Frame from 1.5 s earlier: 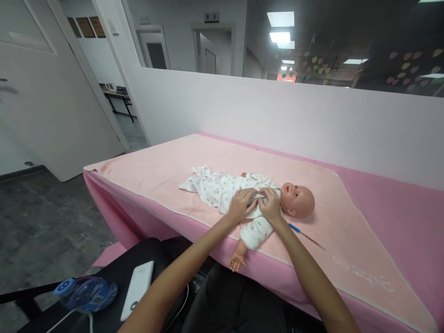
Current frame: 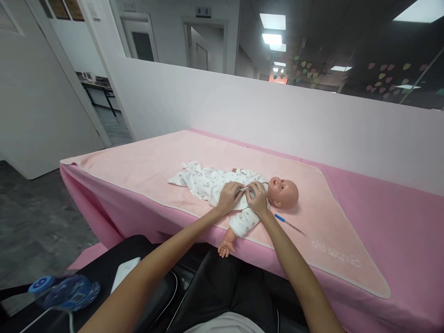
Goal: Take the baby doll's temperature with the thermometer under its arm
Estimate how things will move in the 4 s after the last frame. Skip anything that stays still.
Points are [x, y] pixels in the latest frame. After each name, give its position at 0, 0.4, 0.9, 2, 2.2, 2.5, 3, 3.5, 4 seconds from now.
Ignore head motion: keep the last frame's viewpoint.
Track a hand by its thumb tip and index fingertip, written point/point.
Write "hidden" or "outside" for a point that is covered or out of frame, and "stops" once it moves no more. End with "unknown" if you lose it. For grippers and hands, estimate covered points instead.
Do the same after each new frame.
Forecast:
white tie strings of the doll's onesie: [245, 189] [244, 187] [245, 188] [246, 187] [246, 187] [246, 187] [246, 187] [246, 185] [238, 182]
left hand: [244, 190]/[244, 189] [242, 189]/[243, 190] [242, 188]/[243, 189] [243, 188]/[244, 186] [244, 188]/[245, 186] [244, 188]/[245, 188] [243, 188]/[244, 189] [242, 189]/[245, 184] [222, 183]/[227, 180]

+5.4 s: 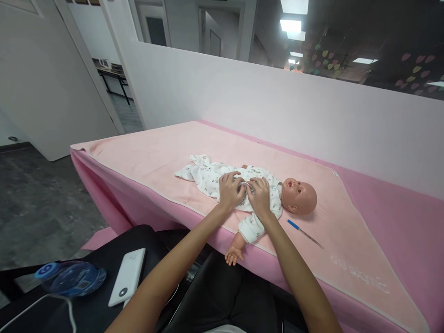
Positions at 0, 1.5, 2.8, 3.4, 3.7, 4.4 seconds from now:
left hand: [242, 185]/[245, 184] [241, 184]/[244, 185] [230, 176]/[229, 185] [237, 179]/[238, 178] [246, 184]/[247, 186] [244, 184]/[245, 184]
right hand: [248, 185]/[244, 185] [249, 184]/[245, 185] [250, 183]/[247, 185] [255, 182]/[253, 185] [257, 182]/[255, 182] [258, 181]/[257, 179]

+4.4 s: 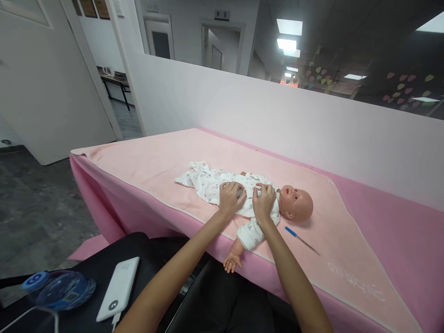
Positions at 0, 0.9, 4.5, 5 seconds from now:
right hand: [257, 188]/[255, 186] [257, 189]/[255, 187] outside [131, 323]/[170, 288]

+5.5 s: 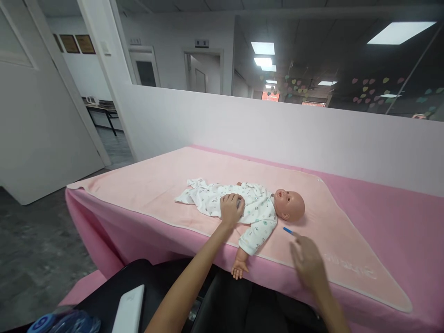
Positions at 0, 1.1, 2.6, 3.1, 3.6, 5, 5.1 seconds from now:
thermometer with blue cap: [294, 235] [301, 227] hidden [324, 197] hidden hidden hidden
left hand: [242, 199]/[242, 200] [243, 199]/[243, 200] [242, 199]/[243, 200] [242, 199]/[243, 200] [240, 200]/[243, 199] [267, 199]/[268, 198] [266, 201]/[268, 198]
right hand: [293, 247]/[290, 235] [314, 224]/[312, 227] [296, 181]/[288, 199] [317, 185]/[306, 202] unknown

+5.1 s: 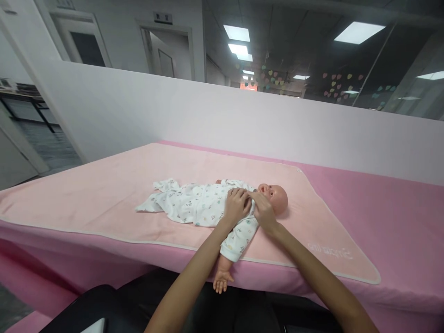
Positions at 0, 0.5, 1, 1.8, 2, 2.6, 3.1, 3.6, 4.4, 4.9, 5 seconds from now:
left hand: [249, 199]/[251, 197] [249, 198]/[250, 197] [246, 196]/[249, 193] [246, 197]/[248, 199] [246, 198]/[249, 198] [247, 197]/[249, 197] [248, 197]/[249, 197] [248, 198]/[249, 197] [235, 200]/[239, 197] [234, 199]/[236, 200] [234, 198]/[236, 200]
right hand: [256, 203]/[245, 196] [251, 200]/[244, 190] [252, 197]/[247, 189] [252, 199]/[245, 196] [252, 202]/[245, 197] [254, 200]/[248, 197] [255, 199]/[250, 196] [255, 198]/[252, 194] [258, 203]/[248, 200] [248, 206]/[240, 200] [246, 204]/[240, 200]

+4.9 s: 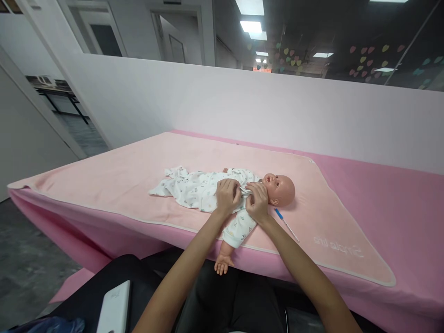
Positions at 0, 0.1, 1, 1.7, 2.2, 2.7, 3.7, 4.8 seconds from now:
white tie strings of the doll's onesie: [244, 191] [244, 190] [243, 190] [232, 192] stops
left hand: [237, 188]/[239, 189] [237, 187]/[239, 188] [239, 190]/[241, 189] [217, 193]/[221, 192] [224, 192]/[226, 191] [221, 190]/[223, 190] [224, 191]/[225, 187] [215, 189]/[218, 189]
right hand: [252, 196]/[244, 189] [249, 194]/[243, 189] [248, 193]/[243, 194] stops

